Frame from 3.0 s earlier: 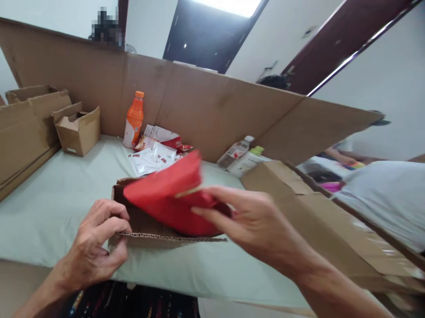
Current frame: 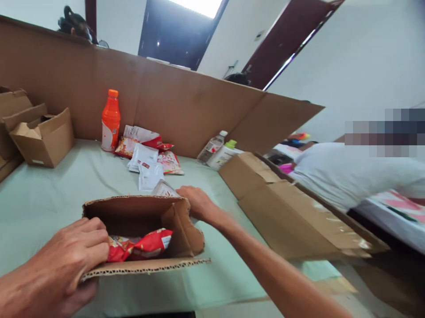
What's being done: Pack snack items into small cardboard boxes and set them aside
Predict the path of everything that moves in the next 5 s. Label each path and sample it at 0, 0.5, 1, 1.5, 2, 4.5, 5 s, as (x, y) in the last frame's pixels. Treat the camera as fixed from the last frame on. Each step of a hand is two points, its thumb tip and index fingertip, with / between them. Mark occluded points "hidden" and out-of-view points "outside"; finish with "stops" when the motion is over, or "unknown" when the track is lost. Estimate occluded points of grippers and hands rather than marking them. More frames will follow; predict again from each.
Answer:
small brown cardboard box: (143, 237) (149, 233) (147, 231) (143, 237) (143, 233) (228, 164) (230, 163)
bunch of white and maroon snack packets: (165, 189) (159, 193) (151, 200) (125, 229) (126, 223) hidden hidden
left hand: (93, 267)/(105, 278) (98, 265)/(98, 277) (98, 268)/(97, 276) (98, 263)/(107, 261) (86, 265)/(93, 239) (163, 244)/(166, 232) (162, 243)/(168, 233)

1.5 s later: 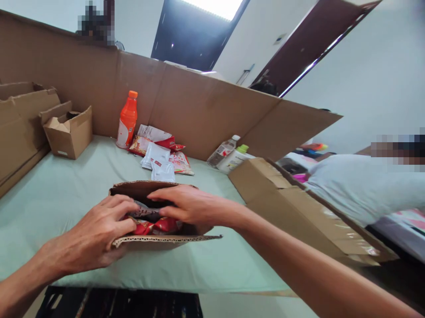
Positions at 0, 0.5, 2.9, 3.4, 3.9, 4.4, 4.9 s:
small brown cardboard box: (161, 221) (161, 217) (239, 167) (241, 166) (241, 169) (244, 176) (244, 176)
left hand: (125, 236)/(134, 234) (116, 236)/(123, 215) (173, 234)/(176, 224) (173, 233)/(178, 225) (172, 230)/(180, 226) (172, 244)/(176, 233) (180, 282)/(177, 251)
right hand: (163, 211)/(150, 205) (175, 191)/(161, 193) (250, 169)/(258, 166) (242, 169)/(256, 153) (243, 169)/(248, 163) (211, 204)/(210, 195) (194, 230)/(191, 219)

